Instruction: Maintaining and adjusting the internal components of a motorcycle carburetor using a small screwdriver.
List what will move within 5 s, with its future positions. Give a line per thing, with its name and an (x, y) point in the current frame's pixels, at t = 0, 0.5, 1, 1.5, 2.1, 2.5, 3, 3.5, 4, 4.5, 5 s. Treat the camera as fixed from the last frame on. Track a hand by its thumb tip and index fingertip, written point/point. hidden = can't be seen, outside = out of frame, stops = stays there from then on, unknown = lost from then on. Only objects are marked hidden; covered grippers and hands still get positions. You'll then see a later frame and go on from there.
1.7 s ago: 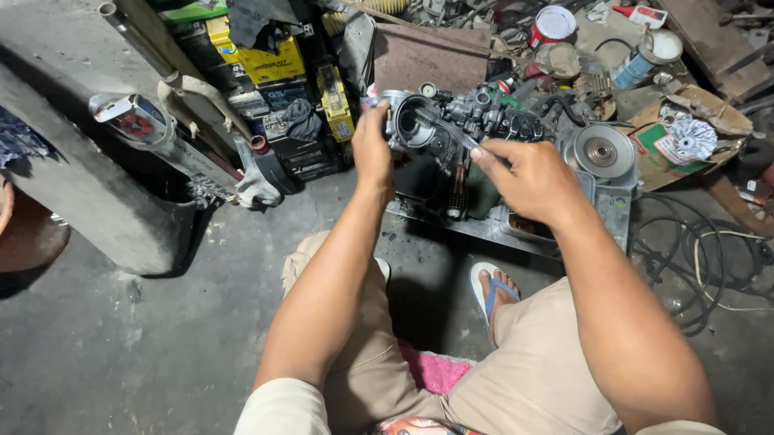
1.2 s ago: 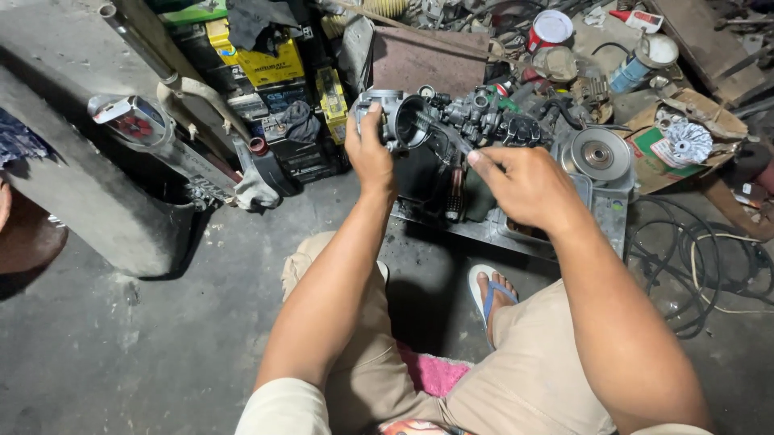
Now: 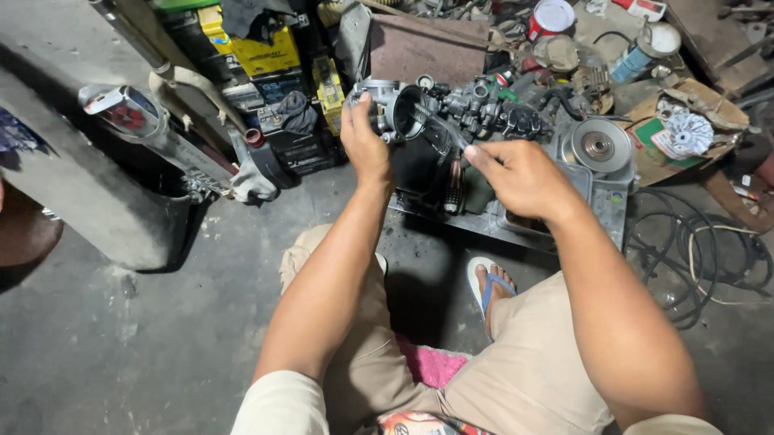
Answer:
silver metal carburetor: (391, 111) (385, 115) (388, 114) (405, 115) (403, 116) (408, 119) (420, 124) (422, 133) (408, 122) (405, 119) (413, 116)
small toothbrush-like cleaning brush: (453, 133) (464, 119) (462, 120) (447, 133) (443, 136) (455, 149) (477, 151) (486, 138) (460, 133) (473, 120) (448, 132)
left hand: (365, 99)/(357, 93) (343, 89)/(380, 98) (355, 88)/(404, 102) (374, 95)/(401, 109) (372, 88)/(394, 100) (374, 91)/(388, 104) (401, 96)/(399, 107) (419, 112)/(402, 126) (392, 94)/(409, 117) (385, 98)/(410, 117) (399, 97)/(415, 117)
right hand: (469, 155)/(460, 164) (486, 139)/(486, 137) (485, 136)/(490, 142) (468, 150)/(464, 139) (461, 154)/(452, 147) (483, 161)/(477, 153) (510, 159)/(504, 149) (512, 148)/(512, 134) (494, 141)/(492, 137) (501, 133)/(510, 129) (464, 156)/(465, 148)

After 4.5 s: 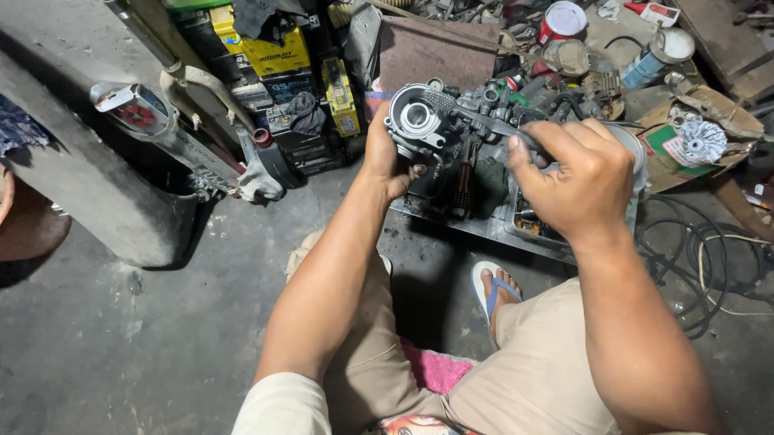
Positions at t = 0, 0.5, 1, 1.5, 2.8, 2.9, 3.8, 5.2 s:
small toothbrush-like cleaning brush: (489, 123) (462, 135) (491, 129) (488, 126) (481, 139) (484, 138) (480, 145) (479, 149)
left hand: (399, 98)/(423, 118) (412, 98)/(428, 118) (409, 101)/(422, 121) (406, 94)/(421, 117) (437, 99)/(401, 83) (437, 101)/(401, 86) (432, 101)/(398, 87) (431, 100)/(395, 90)
right hand: (518, 138)/(526, 134) (478, 159)/(479, 151) (513, 142)/(525, 139) (511, 137)/(526, 137) (497, 148)/(508, 150) (498, 144)/(508, 148) (487, 159)/(494, 164) (487, 158)/(486, 155)

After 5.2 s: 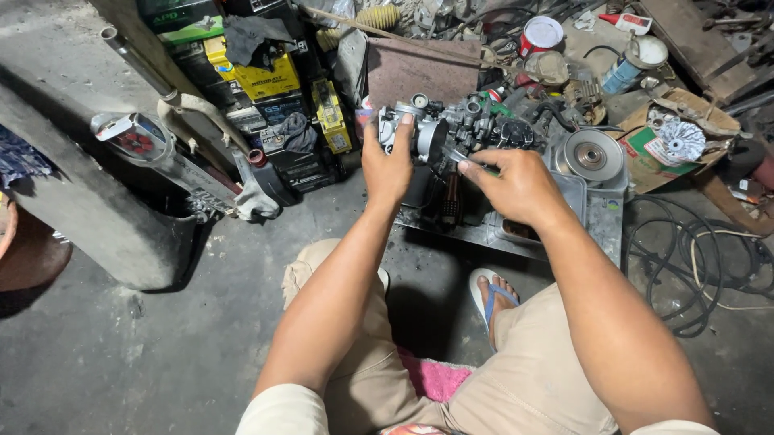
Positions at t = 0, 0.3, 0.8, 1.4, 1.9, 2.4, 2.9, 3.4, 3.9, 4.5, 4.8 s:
left hand: (411, 114)/(378, 107) (410, 117)/(377, 110) (411, 117)/(381, 110) (411, 118)/(382, 110) (411, 116)/(381, 109) (413, 117)/(381, 111) (412, 118)/(382, 111) (414, 119)/(386, 113) (412, 117)/(383, 111) (415, 120)/(391, 117) (413, 117)/(385, 112)
right hand: (468, 166)/(467, 163) (471, 162)/(468, 162) (469, 166)/(470, 157) (469, 163)/(471, 172) (468, 164)/(475, 156) (471, 166)/(471, 172) (467, 163)/(474, 153) (466, 169)/(471, 174) (463, 165)/(469, 163) (472, 163)/(475, 177) (465, 174)/(471, 168)

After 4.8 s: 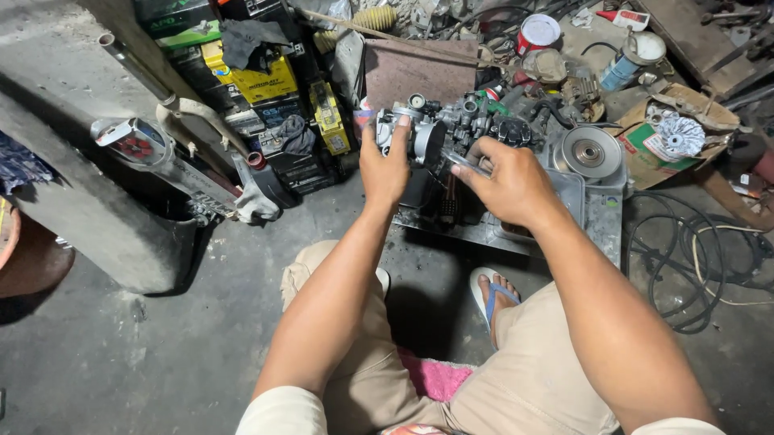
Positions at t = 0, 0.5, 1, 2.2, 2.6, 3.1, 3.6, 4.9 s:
right hand: (461, 173)/(468, 167) (464, 162)/(468, 170) (467, 162)/(470, 177) (466, 166)/(475, 183) (460, 175)/(466, 174) (460, 165)/(461, 170) (465, 163)/(468, 165) (461, 172)/(466, 171)

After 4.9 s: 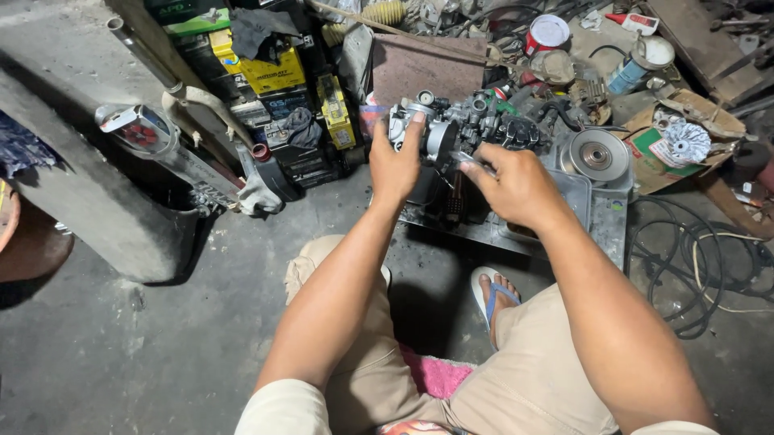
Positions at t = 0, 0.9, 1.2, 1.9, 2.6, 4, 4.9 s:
right hand: (470, 170)/(474, 169) (481, 164)/(484, 176) (477, 166)/(482, 183) (476, 161)/(476, 167) (475, 174)/(483, 168) (476, 173)/(481, 170) (483, 157)/(490, 171)

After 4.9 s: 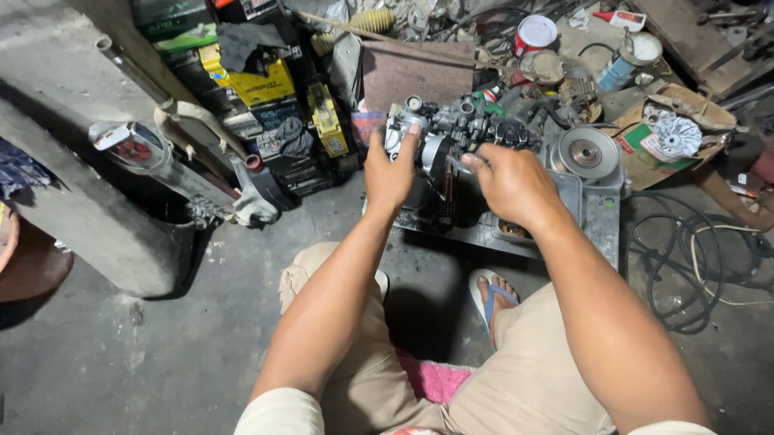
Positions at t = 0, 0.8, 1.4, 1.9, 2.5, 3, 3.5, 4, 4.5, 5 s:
left hand: (418, 124)/(393, 127) (414, 128)/(391, 133) (414, 120)/(392, 127) (415, 122)/(389, 124) (415, 123)/(391, 127) (414, 123)/(389, 126) (414, 125)/(386, 125) (414, 126)/(390, 126) (412, 124)/(387, 126) (412, 123)/(375, 123)
right hand: (469, 160)/(477, 174) (463, 169)/(465, 178) (456, 168)/(461, 171) (456, 168)/(457, 167) (461, 172)/(460, 165) (462, 169)/(462, 166) (463, 169)/(463, 167) (468, 168)/(471, 164) (458, 171)/(464, 170) (458, 178)/(462, 178)

